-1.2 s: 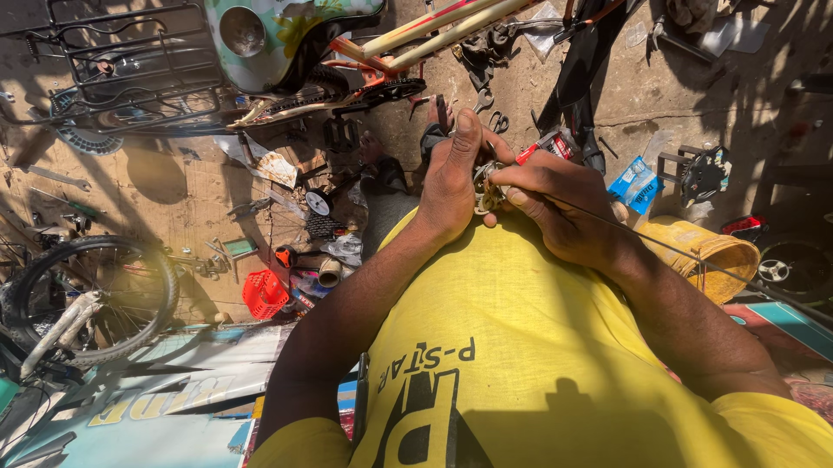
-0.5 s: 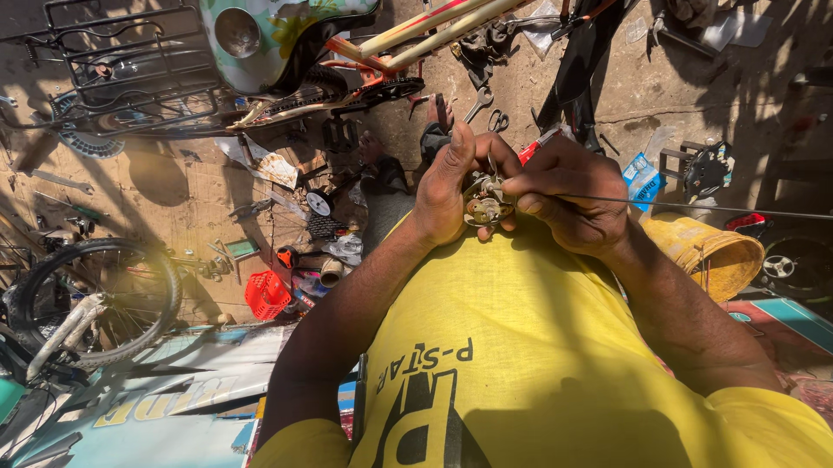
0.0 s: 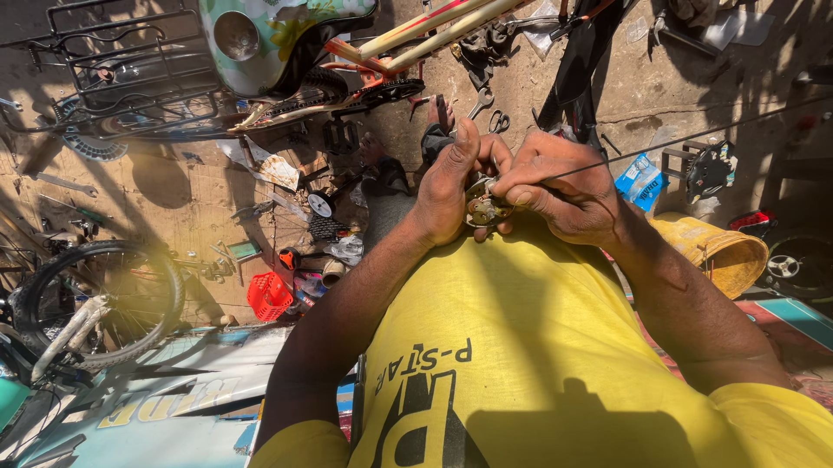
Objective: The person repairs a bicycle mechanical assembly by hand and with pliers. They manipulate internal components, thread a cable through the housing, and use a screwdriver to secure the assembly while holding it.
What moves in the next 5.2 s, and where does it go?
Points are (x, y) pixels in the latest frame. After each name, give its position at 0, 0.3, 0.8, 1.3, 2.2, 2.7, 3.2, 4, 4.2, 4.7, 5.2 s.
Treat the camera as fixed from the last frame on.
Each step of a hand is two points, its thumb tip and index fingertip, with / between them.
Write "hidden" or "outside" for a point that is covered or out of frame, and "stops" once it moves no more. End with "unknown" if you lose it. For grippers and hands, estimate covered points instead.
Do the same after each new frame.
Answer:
small round metal bicycle mechanism: (484, 205) (489, 209) (487, 204) (472, 196) (477, 189) (485, 181) (489, 177) (481, 188) (490, 190) (483, 194) (478, 194)
long thin metal spoke: (674, 142) (660, 96) (678, 140) (646, 154) (651, 127) (657, 142) (650, 97) (608, 305) (622, 311) (605, 309) (607, 313)
left hand: (456, 124)/(505, 181) (465, 130)/(503, 183) (454, 134)/(501, 181) (446, 130)/(488, 169) (455, 119)/(482, 162) (457, 110)/(495, 158) (459, 113)/(501, 157) (480, 129)/(499, 170) (503, 158)/(501, 166) (477, 142)/(505, 175) (464, 155)/(492, 165)
right hand: (516, 196)/(501, 187) (516, 192)/(511, 194) (531, 192)/(518, 179) (496, 198)/(483, 192) (486, 191)/(481, 178) (503, 177)/(499, 165) (532, 165)/(518, 173) (508, 194)/(502, 174) (500, 189)/(499, 166) (511, 203)/(501, 186) (491, 198)/(502, 180)

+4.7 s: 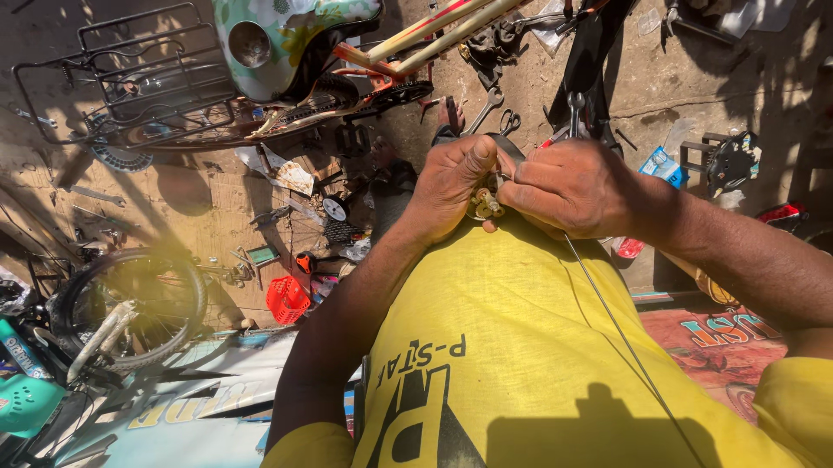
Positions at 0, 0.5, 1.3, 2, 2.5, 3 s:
small round metal bicycle mechanism: (487, 199) (482, 198) (471, 196) (474, 198) (439, 173) (309, 123)
long thin metal spoke: (609, 312) (611, 316) (563, 316) (555, 312) (600, 262) (652, 191)
left hand: (480, 149)/(508, 181) (467, 161)/(496, 171) (471, 144)/(478, 172) (476, 135)/(480, 164) (405, 109)/(441, 132) (279, 100)/(287, 99)
right hand: (515, 208)/(504, 191) (495, 203)/(505, 185) (490, 208)/(489, 187) (488, 216)/(485, 188) (495, 178)/(497, 175) (551, 145)/(553, 137)

